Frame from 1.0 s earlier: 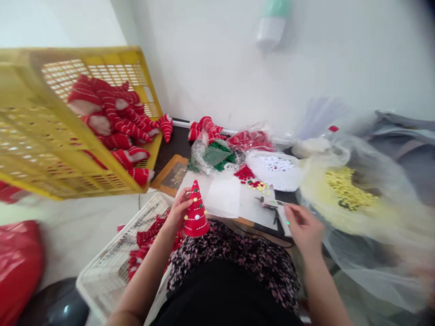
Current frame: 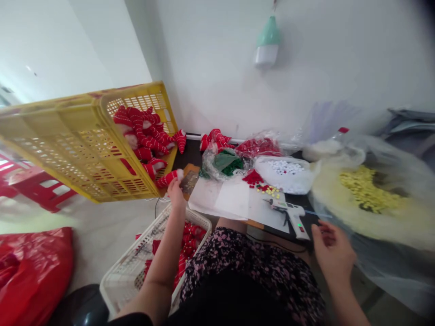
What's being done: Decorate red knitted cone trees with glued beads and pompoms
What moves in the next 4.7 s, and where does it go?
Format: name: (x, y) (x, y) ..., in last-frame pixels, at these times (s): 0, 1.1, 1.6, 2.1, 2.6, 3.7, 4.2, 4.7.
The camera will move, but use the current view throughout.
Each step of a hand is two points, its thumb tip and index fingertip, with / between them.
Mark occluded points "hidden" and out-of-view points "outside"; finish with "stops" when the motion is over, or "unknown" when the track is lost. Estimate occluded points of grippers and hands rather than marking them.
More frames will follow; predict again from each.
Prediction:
red knitted cone tree: (169, 179) (225, 195) (229, 194) (236, 194) (248, 184) stops
white hot glue gun: (292, 213) (292, 213) (292, 213) (292, 213) (291, 208) (288, 214) (283, 217) (283, 218)
left hand: (183, 178)/(184, 175) (222, 206)/(222, 203) (227, 210)/(221, 199) (233, 184)/(232, 188) (249, 171)/(250, 171) (250, 174)/(251, 176) (252, 174)/(254, 174) (252, 174)/(254, 174)
right hand: (311, 223)/(316, 220) (233, 203)/(229, 202) (240, 205)/(236, 198) (250, 200)/(242, 199) (291, 212)/(298, 212) (274, 215)/(269, 220) (271, 218)/(269, 226) (271, 218)/(271, 229)

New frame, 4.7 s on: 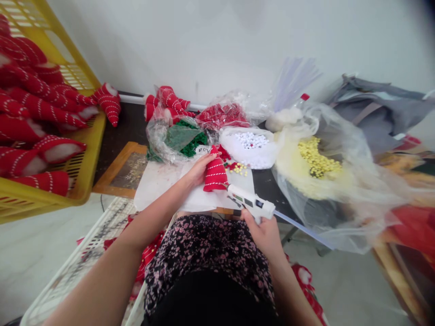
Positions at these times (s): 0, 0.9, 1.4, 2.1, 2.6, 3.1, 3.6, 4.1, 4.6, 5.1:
white hot glue gun: (254, 204) (253, 195) (262, 193) (259, 196) (243, 203) (244, 203) (250, 193) (250, 192) (259, 190) (261, 189)
left hand: (218, 155)/(220, 154) (220, 156)/(223, 153) (219, 155)/(223, 153) (218, 156)/(223, 152) (223, 163)/(226, 153) (225, 165)/(227, 154) (224, 165)/(227, 154) (224, 164)/(227, 154) (219, 166)/(227, 154) (219, 166)/(228, 155)
right hand: (243, 210)/(242, 220) (242, 203)/(240, 211) (251, 201)/(247, 206) (248, 201)/(247, 207) (234, 210)/(234, 209) (237, 208)/(238, 209) (240, 200)/(239, 200) (240, 201)/(241, 199) (246, 197)/(244, 209) (249, 195)/(246, 196)

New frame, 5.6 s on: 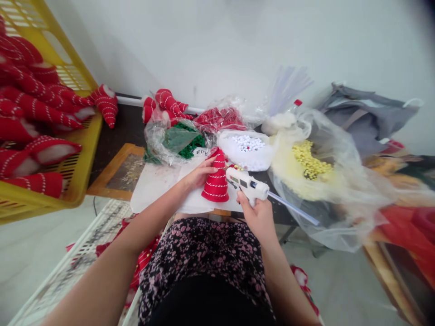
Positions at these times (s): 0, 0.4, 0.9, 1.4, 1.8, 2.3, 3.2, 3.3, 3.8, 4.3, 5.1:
white hot glue gun: (249, 186) (255, 184) (252, 182) (262, 190) stops
left hand: (218, 171)/(227, 158) (218, 171)/(227, 158) (219, 173)/(228, 159) (214, 165)/(221, 153) (212, 163)/(220, 153) (212, 164)/(220, 153) (214, 167)/(220, 156) (214, 167)/(221, 156) (213, 165)/(221, 154) (213, 164)/(221, 154) (217, 168)/(222, 156)
right hand: (238, 192)/(235, 197) (244, 192)/(243, 187) (239, 189)/(236, 192) (250, 195)/(252, 203) (259, 185)/(264, 191) (240, 177)/(236, 177) (218, 162)/(217, 163) (218, 163)/(214, 167) (225, 177)/(224, 174) (237, 172)/(235, 173) (209, 179)/(210, 183)

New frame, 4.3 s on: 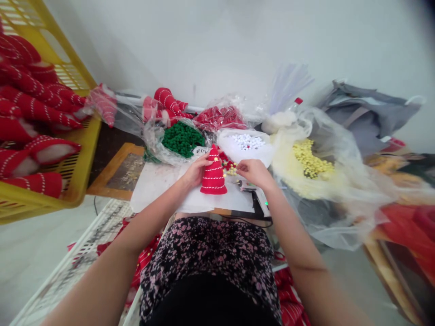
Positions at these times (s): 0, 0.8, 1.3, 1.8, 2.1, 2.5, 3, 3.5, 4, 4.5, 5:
red knitted cone tree: (213, 175) (213, 175) (204, 171) (207, 172) stops
left hand: (213, 163)/(221, 153) (217, 167)/(222, 154) (204, 159)/(209, 148) (208, 162)/(212, 151) stops
right hand: (238, 171)/(235, 172) (209, 178)/(210, 182) (224, 168)/(220, 168) (227, 167)/(224, 169) (222, 167)/(218, 166) (214, 185)/(210, 187) (209, 163)/(207, 165) (213, 164)/(209, 167) (216, 185)/(215, 186) stops

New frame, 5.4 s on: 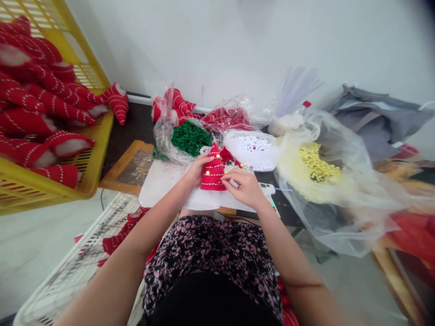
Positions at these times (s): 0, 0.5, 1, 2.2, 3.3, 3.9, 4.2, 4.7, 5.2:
right hand: (225, 179)/(221, 182) (222, 182)/(219, 186) (235, 169)/(231, 170) (230, 165)/(226, 167) (219, 163)/(219, 164) (220, 154)/(217, 155) (231, 139)/(227, 138) (245, 151)/(247, 148) (229, 161)/(231, 161)

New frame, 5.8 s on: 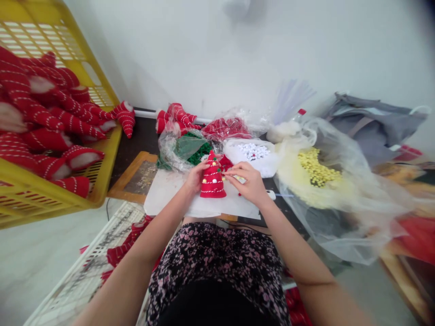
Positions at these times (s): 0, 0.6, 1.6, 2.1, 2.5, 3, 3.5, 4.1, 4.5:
red knitted cone tree: (213, 178) (193, 186) hidden hidden hidden hidden hidden hidden hidden
red knitted cone tree: (82, 158) (82, 158) (82, 158) (80, 161) (125, 174) (183, 192) (200, 184) (227, 184) (233, 188)
white hot glue gun: (271, 196) (271, 196) (271, 196) (271, 196) (271, 196) (265, 198) (267, 196) (280, 197) (277, 193)
left hand: (211, 168)/(218, 155) (187, 171)/(198, 154) (131, 244)/(124, 248) (109, 153)/(101, 147) unknown
right hand: (227, 176)/(220, 177) (221, 187)/(215, 182) (211, 198)/(209, 193) (233, 197)/(229, 193) (277, 211)/(273, 206) (268, 210)/(270, 205) (265, 208)/(277, 201) (269, 203)/(267, 202) (267, 199)/(263, 196)

